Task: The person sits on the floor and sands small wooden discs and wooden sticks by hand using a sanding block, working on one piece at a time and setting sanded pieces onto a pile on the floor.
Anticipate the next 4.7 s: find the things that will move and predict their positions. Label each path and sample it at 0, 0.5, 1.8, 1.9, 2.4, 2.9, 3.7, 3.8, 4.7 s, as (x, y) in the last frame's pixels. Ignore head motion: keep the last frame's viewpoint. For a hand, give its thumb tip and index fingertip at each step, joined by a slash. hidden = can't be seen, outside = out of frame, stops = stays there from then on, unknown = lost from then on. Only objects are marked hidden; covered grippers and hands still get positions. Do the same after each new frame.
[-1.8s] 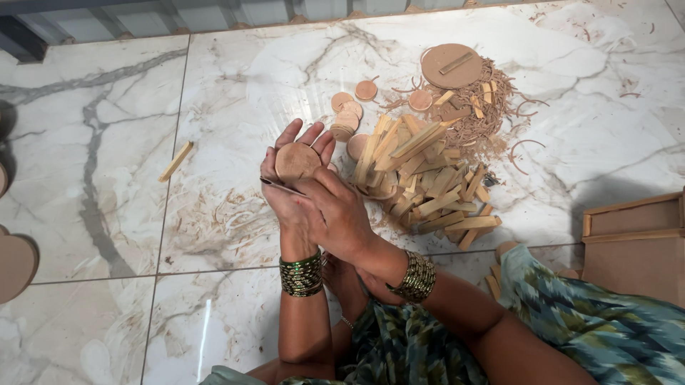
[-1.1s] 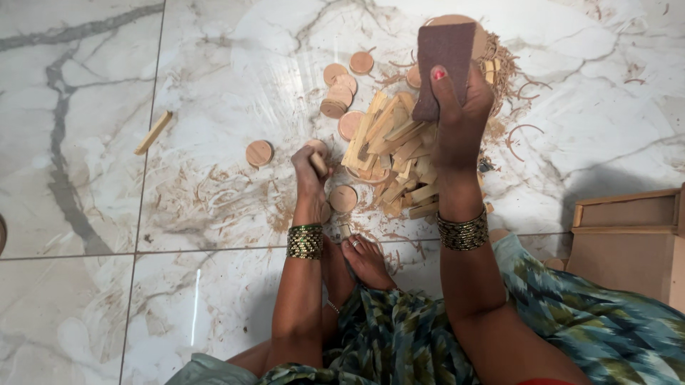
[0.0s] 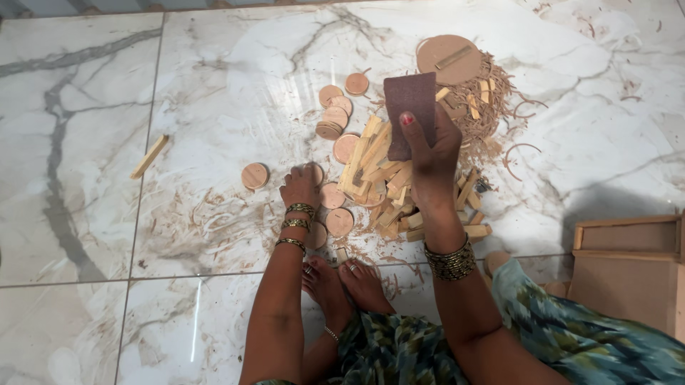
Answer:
dark brown sandpaper block: (410, 113) (397, 107) (315, 154) (312, 156) (289, 170) (290, 169) (288, 173) (287, 174) (294, 168)
small round wooden disc: (312, 173) (307, 187) (304, 173) (297, 175) (279, 174) (283, 174) (286, 184) (285, 184) (273, 178)
left hand: (317, 185)/(310, 161) (319, 194)/(311, 169) (277, 146)/(300, 140) (275, 153)/(307, 144) (260, 156)/(293, 141) (263, 153)/(300, 143) (274, 148)/(314, 131) (274, 146)/(315, 132) (246, 154)/(282, 132)
right hand: (404, 115)/(401, 108) (393, 112)/(391, 93) (318, 163)/(317, 150) (315, 167)/(317, 153) (303, 196)/(300, 168) (310, 210)/(296, 166) (298, 177)/(294, 160) (299, 179)/(297, 159) (299, 167)/(307, 157)

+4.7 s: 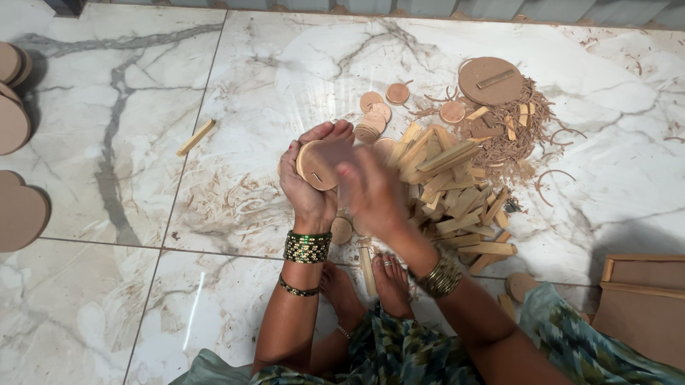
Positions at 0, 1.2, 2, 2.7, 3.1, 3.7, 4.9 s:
dark brown sandpaper block: (336, 160) (346, 162) (335, 157) (351, 146) (327, 166) (394, 125) (392, 137)
small round wooden disc: (318, 166) (326, 170) (324, 161) (328, 167) (319, 166) (340, 176) (361, 189)
left hand: (291, 143)/(327, 127) (312, 142)/(321, 137) (289, 138)/(328, 116) (281, 144)/(327, 119) (296, 142)/(328, 132) (323, 151)/(346, 148) (373, 224)/(366, 208)
right hand: (342, 159)/(348, 152) (348, 164)/(346, 155) (343, 159)/(343, 152) (353, 156)/(358, 138) (335, 164)/(333, 152) (392, 122)/(392, 117) (400, 143)/(399, 143)

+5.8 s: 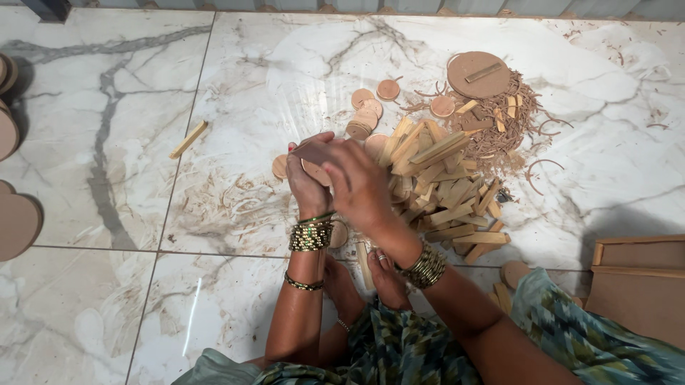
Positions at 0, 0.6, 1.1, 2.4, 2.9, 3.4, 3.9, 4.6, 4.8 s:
dark brown sandpaper block: (318, 154) (316, 167) (350, 134) (322, 161) (324, 154) (333, 155) (353, 138) (351, 134) (326, 151)
small round wooden disc: (316, 171) (309, 154) (334, 167) (309, 167) (317, 168) (315, 159) (327, 159) (345, 168) (316, 159)
left hand: (292, 150)/(327, 138) (285, 143)/(318, 138) (311, 144)/(338, 146) (284, 144)/(322, 132) (282, 145)/(324, 131) (284, 135)/(312, 120) (297, 138)/(322, 130) (314, 144)/(343, 133) (282, 144)/(315, 127)
right hand: (330, 162)/(327, 144) (328, 156)/(332, 130) (351, 146)/(358, 140) (325, 167)/(324, 148) (328, 161)/(337, 125) (334, 163)/(336, 138) (353, 145)/(358, 120) (350, 138)/(349, 119) (329, 153)/(328, 135)

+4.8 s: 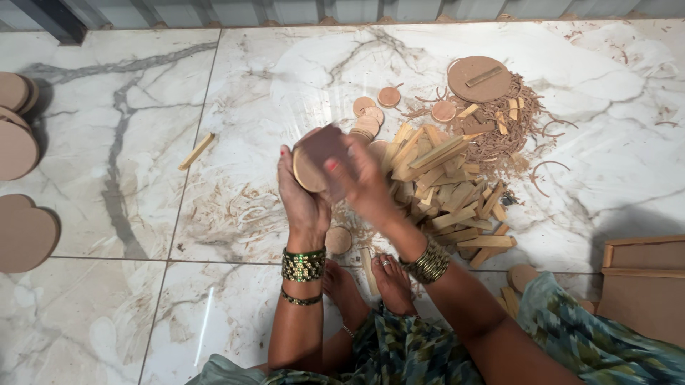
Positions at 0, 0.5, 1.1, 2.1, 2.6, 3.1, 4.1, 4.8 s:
dark brown sandpaper block: (327, 158) (322, 156) (325, 160) (404, 120) (397, 121) (397, 122) (342, 153) (340, 163)
small round wooden disc: (311, 166) (301, 177) (302, 178) (346, 194) (353, 194) (353, 194) hidden hidden
small round wooden disc: (338, 240) (338, 240) (338, 240) (338, 240) (343, 225) (347, 212) (324, 166) (318, 174)
left hand: (284, 153)/(316, 136) (279, 151)/(306, 125) (281, 156)/(315, 140) (330, 185)/(332, 184) (349, 220)/(333, 201) (341, 214)/(310, 195) (305, 149)/(329, 139) (301, 157)/(325, 146)
right hand: (330, 160)/(329, 143) (329, 175)/(333, 147) (328, 164)/(327, 151) (409, 122)/(409, 113) (404, 122)/(403, 110) (397, 121)/(399, 109) (342, 159)/(346, 149) (338, 159)/(336, 149)

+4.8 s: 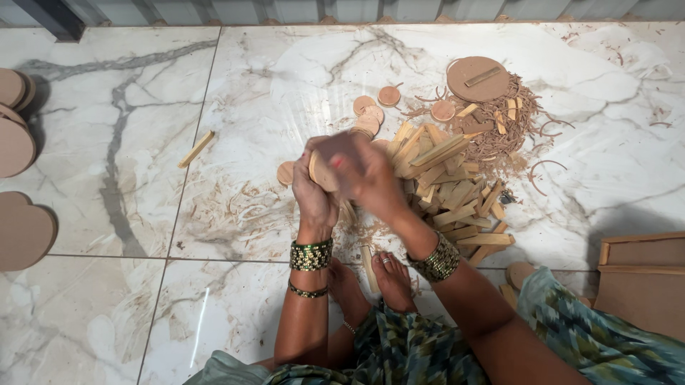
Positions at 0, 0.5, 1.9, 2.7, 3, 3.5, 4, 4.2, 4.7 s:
dark brown sandpaper block: (341, 160) (325, 157) (342, 162) (309, 183) (297, 194) (362, 131) (343, 147) (341, 150) (403, 129)
small round wooden disc: (324, 169) (328, 177) (316, 170) (309, 161) (300, 168) (336, 153) (347, 159) (351, 162) (362, 168)
left hand: (302, 155)/(326, 144) (295, 161)/(324, 143) (280, 155)/(298, 143) (283, 150)/(298, 150) (274, 153)/(295, 154) (311, 142)/(334, 120) (309, 152)/(345, 164) (347, 183)/(358, 165) (354, 157)/(364, 156)
right hand: (339, 156)/(338, 147) (345, 177)/(334, 149) (343, 167)/(338, 145) (319, 187)/(308, 166) (302, 211)/(292, 185) (360, 151)/(357, 113) (318, 189)/(322, 128) (328, 177)/(324, 136) (428, 101)/(382, 95)

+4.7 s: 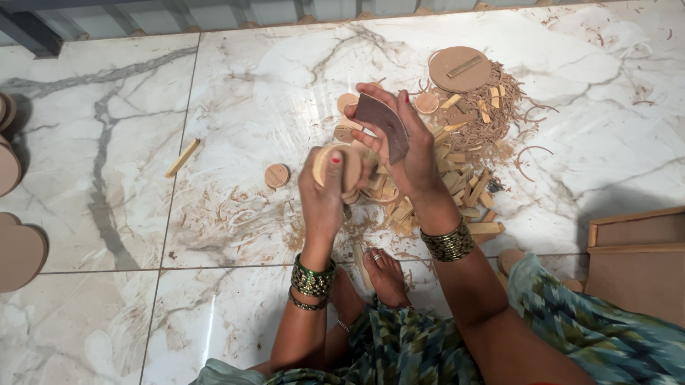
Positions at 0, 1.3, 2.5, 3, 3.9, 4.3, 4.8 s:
dark brown sandpaper block: (383, 125) (364, 129) (364, 136) (366, 135) (366, 144) (417, 121) (411, 128)
small round wooden disc: (336, 168) (348, 158) (348, 159) (358, 165) (344, 156) (323, 162) (348, 194)
left hand: (336, 156)/(347, 155) (354, 159)/(346, 141) (353, 161)/(343, 150) (361, 165)/(353, 153) (349, 161)/(332, 162) (317, 161)/(313, 160) (336, 181)/(334, 179)
right hand: (406, 96)/(360, 92) (378, 121)/(346, 111) (381, 115)/(340, 120) (380, 107)/(339, 124) (377, 132)/(358, 106) (447, 94)/(412, 79) (437, 103)/(405, 91)

